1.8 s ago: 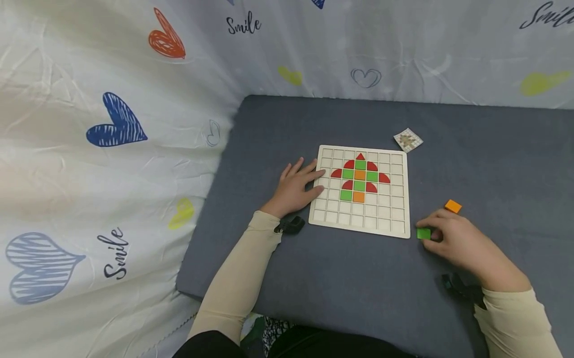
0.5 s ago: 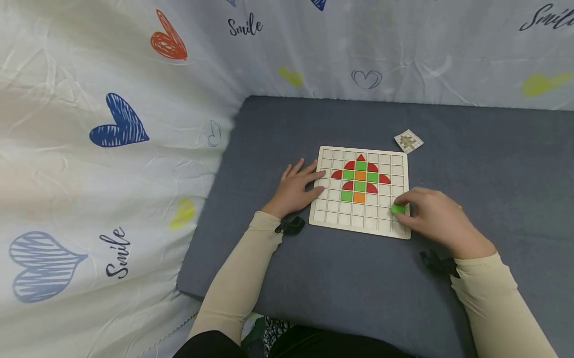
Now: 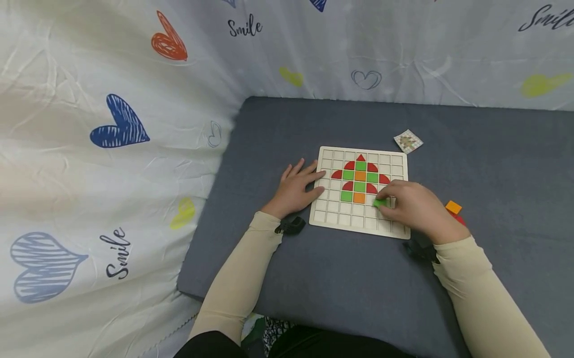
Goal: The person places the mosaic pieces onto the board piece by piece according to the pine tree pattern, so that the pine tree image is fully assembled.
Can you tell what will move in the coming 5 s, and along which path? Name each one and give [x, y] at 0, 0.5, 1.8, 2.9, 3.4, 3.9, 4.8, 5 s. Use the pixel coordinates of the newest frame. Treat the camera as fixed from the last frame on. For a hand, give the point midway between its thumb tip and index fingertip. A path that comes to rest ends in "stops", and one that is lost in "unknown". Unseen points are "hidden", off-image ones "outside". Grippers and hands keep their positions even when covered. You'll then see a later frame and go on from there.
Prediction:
red quarter-circle tile: [455, 216] [455, 216] [455, 216] [449, 214] [451, 214] [448, 212] [423, 199] [412, 198]
right hand: [376, 206] [371, 203] [381, 205] [440, 214] [445, 214] [444, 212] [414, 201] [403, 199]

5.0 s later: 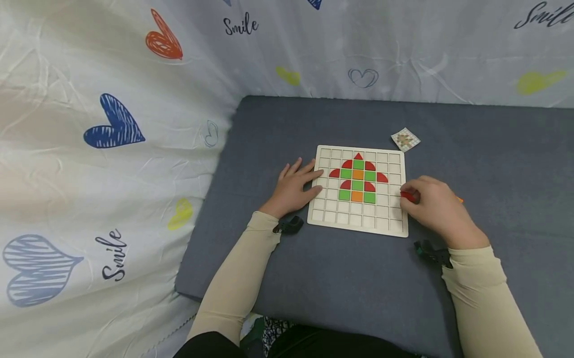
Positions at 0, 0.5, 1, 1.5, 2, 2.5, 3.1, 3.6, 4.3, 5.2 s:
red quarter-circle tile: [409, 196] [390, 196] [386, 198] [381, 199] stops
right hand: [400, 197] [381, 199] [379, 202] [380, 200] [379, 200] [374, 191] [372, 190] [388, 191] [425, 204] [452, 216]

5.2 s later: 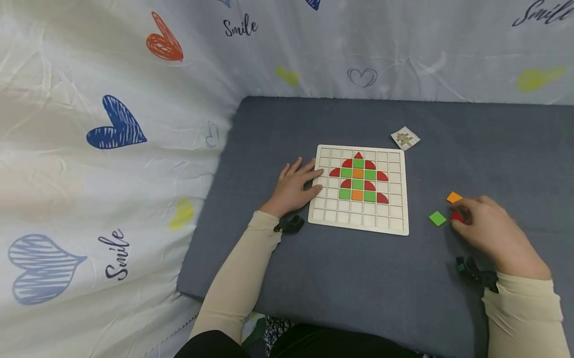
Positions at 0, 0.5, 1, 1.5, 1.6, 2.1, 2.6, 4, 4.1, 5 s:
red quarter-circle tile: [457, 218] [453, 218] [453, 219] [454, 221] [453, 220] [433, 205] [398, 197] [333, 191] stops
right hand: [453, 214] [451, 220] [448, 223] [449, 224] [449, 223] [428, 209] [395, 201] [329, 195] stops

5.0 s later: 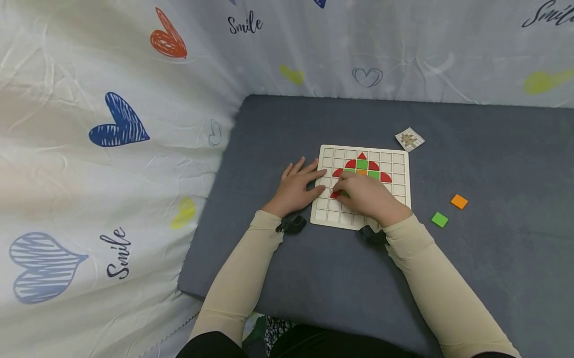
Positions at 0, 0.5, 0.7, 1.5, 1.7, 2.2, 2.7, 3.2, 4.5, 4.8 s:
green square tile: [439, 219] [439, 219] [439, 219] [440, 219] [440, 219] [440, 218] [439, 218] [428, 211] [361, 212] [361, 210]
right hand: [333, 198] [339, 200] [346, 200] [390, 209] [403, 210] [430, 217] [436, 221] [423, 212] [359, 214] [357, 213]

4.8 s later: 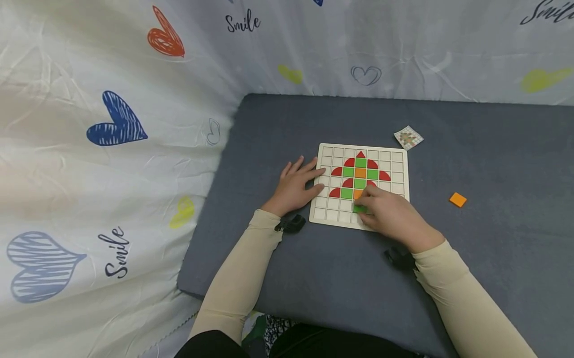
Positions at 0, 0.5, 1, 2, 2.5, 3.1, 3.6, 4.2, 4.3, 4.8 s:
orange square tile: [457, 200] [457, 200] [457, 200] [458, 200] [458, 200] [448, 201] [428, 201] [395, 203] [387, 205] [358, 220]
right hand: [356, 211] [358, 211] [375, 203] [432, 193] [452, 198] [444, 201] [424, 200] [388, 205] [380, 206] [354, 224]

